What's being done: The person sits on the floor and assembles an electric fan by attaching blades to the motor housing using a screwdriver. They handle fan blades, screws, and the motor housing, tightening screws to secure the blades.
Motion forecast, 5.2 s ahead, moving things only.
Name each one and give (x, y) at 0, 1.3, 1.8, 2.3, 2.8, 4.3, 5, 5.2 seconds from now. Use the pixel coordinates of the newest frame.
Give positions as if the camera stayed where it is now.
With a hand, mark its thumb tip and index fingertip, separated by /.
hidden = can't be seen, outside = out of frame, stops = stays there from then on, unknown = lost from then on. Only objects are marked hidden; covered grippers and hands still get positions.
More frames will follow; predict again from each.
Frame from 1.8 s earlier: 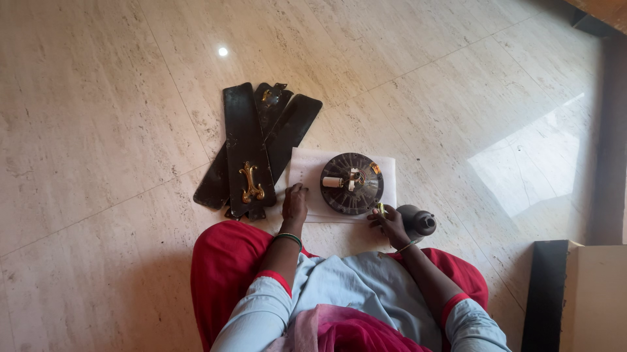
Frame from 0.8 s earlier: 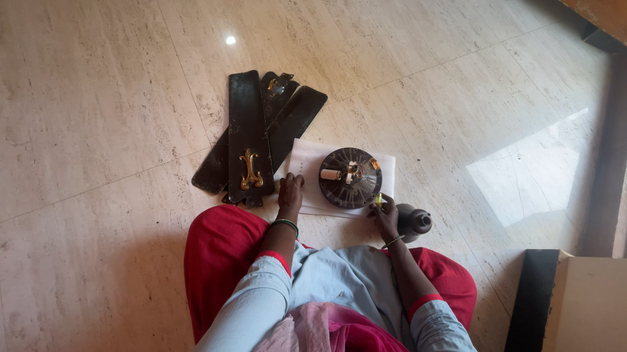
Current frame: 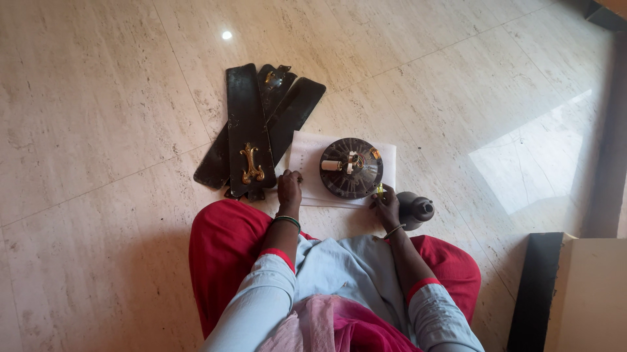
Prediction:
yellow-handled screwdriver: (379, 191) (359, 208) (359, 205) (375, 194) stops
right hand: (372, 192)/(380, 182) (365, 201)/(361, 180) (366, 198)/(358, 179) (375, 194)/(381, 174) (373, 196)/(378, 178) stops

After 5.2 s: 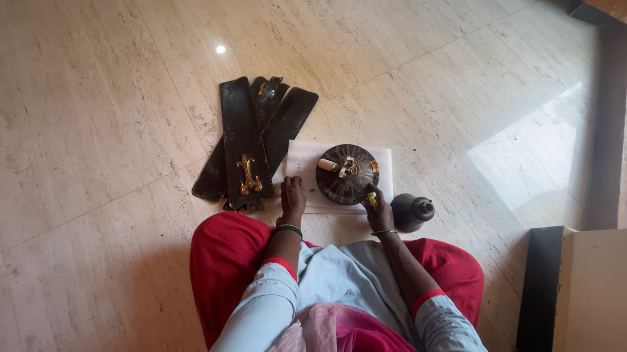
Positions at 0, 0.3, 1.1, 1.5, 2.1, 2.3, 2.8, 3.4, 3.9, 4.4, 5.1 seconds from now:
yellow-handled screwdriver: (372, 199) (372, 201) (374, 201) (419, 198) (431, 209) (441, 202) (455, 202) (454, 203) (455, 203) (454, 203) (462, 203)
black cone-shaped fan canopy: (411, 212) (411, 212) (411, 212) (405, 216) (408, 219) (414, 221) (428, 213) stops
left hand: (298, 192)/(301, 181) (306, 192)/(302, 180) (299, 192)/(303, 182) (301, 194)/(303, 189) (301, 187)/(300, 186) (298, 182)/(295, 187) (304, 177)/(302, 175) (296, 172)/(310, 166) (303, 175)/(310, 166) (299, 175)/(311, 169) (327, 198)/(315, 172)
right hand: (362, 201)/(373, 183) (362, 202)/(373, 184) (363, 202)/(374, 183) (413, 197)/(418, 194) (408, 219)/(429, 205) (427, 202)/(439, 203) (441, 200)/(454, 201) (440, 201)/(453, 202) (441, 201)/(455, 201) (440, 200)/(454, 201) (455, 194)/(466, 198)

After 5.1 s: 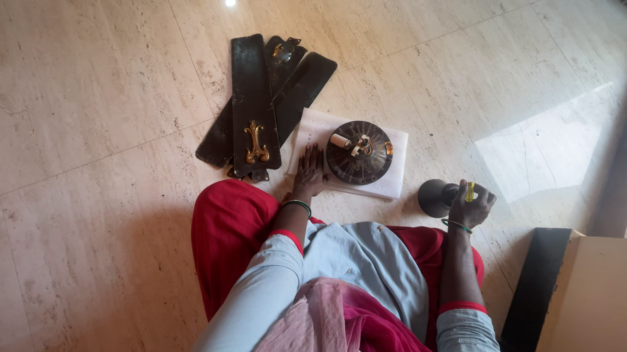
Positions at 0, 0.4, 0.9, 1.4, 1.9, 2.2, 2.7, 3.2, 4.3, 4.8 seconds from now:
black fan blade with gold bracket: (253, 103) (253, 103) (254, 102) (252, 90) (175, 53) (223, 114) (207, 107) (209, 102) (211, 138) (217, 135)
yellow-handled screwdriver: (469, 192) (468, 192) (398, 194) (389, 198) (386, 190) (371, 193) (373, 193) (375, 190) (325, 164) (323, 152)
white cylindrical capacitor: (340, 141) (340, 141) (340, 141) (340, 141) (340, 141) (340, 141) (340, 141) (340, 141) (343, 138) (355, 143)
left hand: (330, 175)/(320, 147) (289, 139)/(281, 117) (287, 151)/(244, 128) (285, 143)/(238, 124) (257, 128)/(254, 102) (273, 126)/(268, 117) (278, 135)/(256, 127) (281, 132)/(258, 124) (262, 129)/(254, 138) (263, 128)/(257, 141)
right hand: (463, 181)/(473, 187) (459, 183)/(469, 187) (397, 194)/(400, 192) (390, 200)/(390, 196) (382, 190)/(386, 189) (367, 192)/(368, 190) (370, 195)/(374, 193) (369, 189)/(376, 189) (337, 166)/(337, 145) (333, 147)/(335, 133)

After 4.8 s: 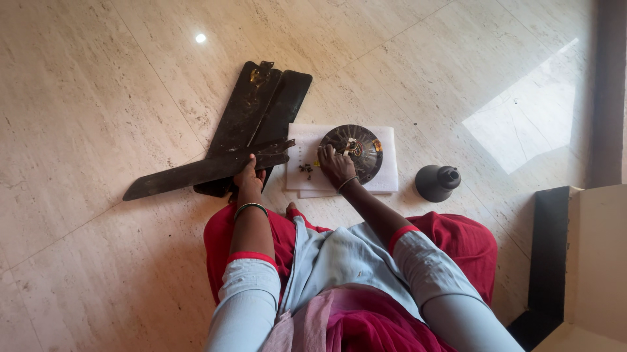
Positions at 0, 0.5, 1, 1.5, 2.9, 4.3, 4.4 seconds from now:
yellow-handled screwdriver: (315, 166) (367, 166) (366, 163) (364, 160) (365, 173) (402, 181) (400, 180)
white cylindrical capacitor: (343, 154) (357, 159) (355, 157) (354, 151) (356, 153) (344, 153) (344, 153)
left hand: (253, 153)/(250, 165) (257, 156)/(259, 165) (329, 163)/(327, 148) (345, 170)/(346, 155) (353, 178)/(346, 145) (328, 168)/(318, 150) (327, 172)/(319, 155)
right hand: (324, 159)/(323, 146) (360, 166)/(363, 152) (358, 165)/(361, 152) (359, 161)/(361, 148) (357, 173)/(367, 150) (395, 182)/(396, 162) (391, 181)/(393, 161)

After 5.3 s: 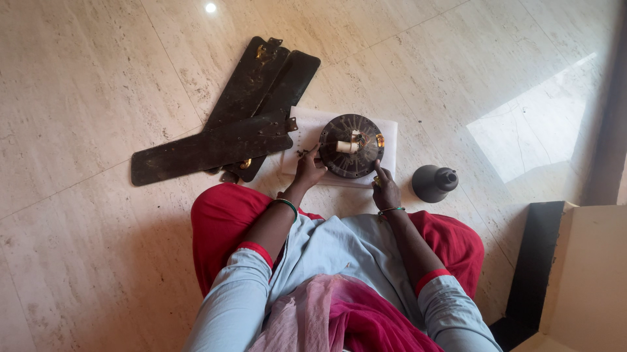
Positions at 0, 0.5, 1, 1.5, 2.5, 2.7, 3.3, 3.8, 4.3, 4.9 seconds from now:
black fan blade with gold bracket: (213, 149) (213, 149) (213, 149) (213, 149) (213, 149) (213, 149) (213, 152) (211, 152) (203, 144) (170, 118)
yellow-handled screwdriver: (377, 180) (376, 178) (377, 180) (375, 178) (337, 219) (334, 217) (338, 219) (336, 216) (335, 215) (333, 212)
left hand: (325, 168)/(317, 142) (337, 164)/(331, 139) (346, 156)/(351, 144) (342, 195)/(335, 177) (326, 223)/(322, 221) (328, 222)/(325, 220) (227, 134)/(220, 155) (203, 155)/(205, 168) (192, 155)/(198, 158) (176, 126)/(191, 122)
right hand: (374, 184)/(377, 159) (374, 183)/(377, 159) (374, 184)/(377, 159) (373, 181)/(376, 157) (346, 220)/(351, 220) (345, 219)/(349, 220) (338, 226)/(346, 223) (334, 224)/(344, 223) stops

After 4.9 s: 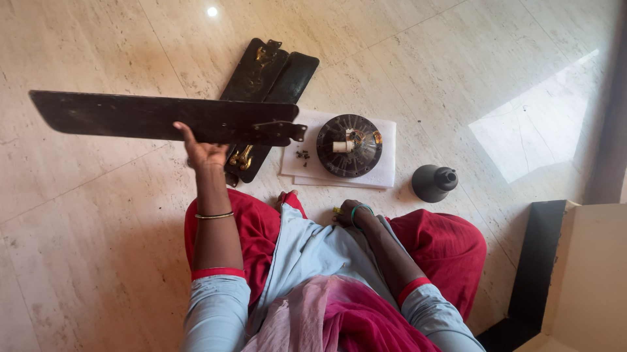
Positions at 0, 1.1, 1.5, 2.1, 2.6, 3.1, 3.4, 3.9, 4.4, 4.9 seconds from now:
black fan blade with gold bracket: (171, 118) (213, 117) (201, 120) (212, 119) (218, 122) (223, 123) (224, 119) stops
yellow-handled screwdriver: (336, 210) (338, 210) (338, 210) (339, 209) (338, 210) (339, 213) (339, 186) (324, 175) (332, 176) (335, 182)
left hand: (178, 127)/(193, 124) (220, 122)/(222, 119) (234, 124)/(230, 123) (244, 125)/(233, 127) (247, 127)/(235, 130) (252, 135)/(234, 137) (252, 133)/(236, 131) stops
right hand: (334, 220)/(346, 221) (334, 220)/(346, 222) (334, 219)/(347, 222) (335, 219)/(347, 221) (335, 219)/(347, 221) (335, 220)/(347, 217) (334, 191)/(339, 184) (323, 182)/(323, 172) (331, 181)/(332, 171) (329, 180)/(331, 176)

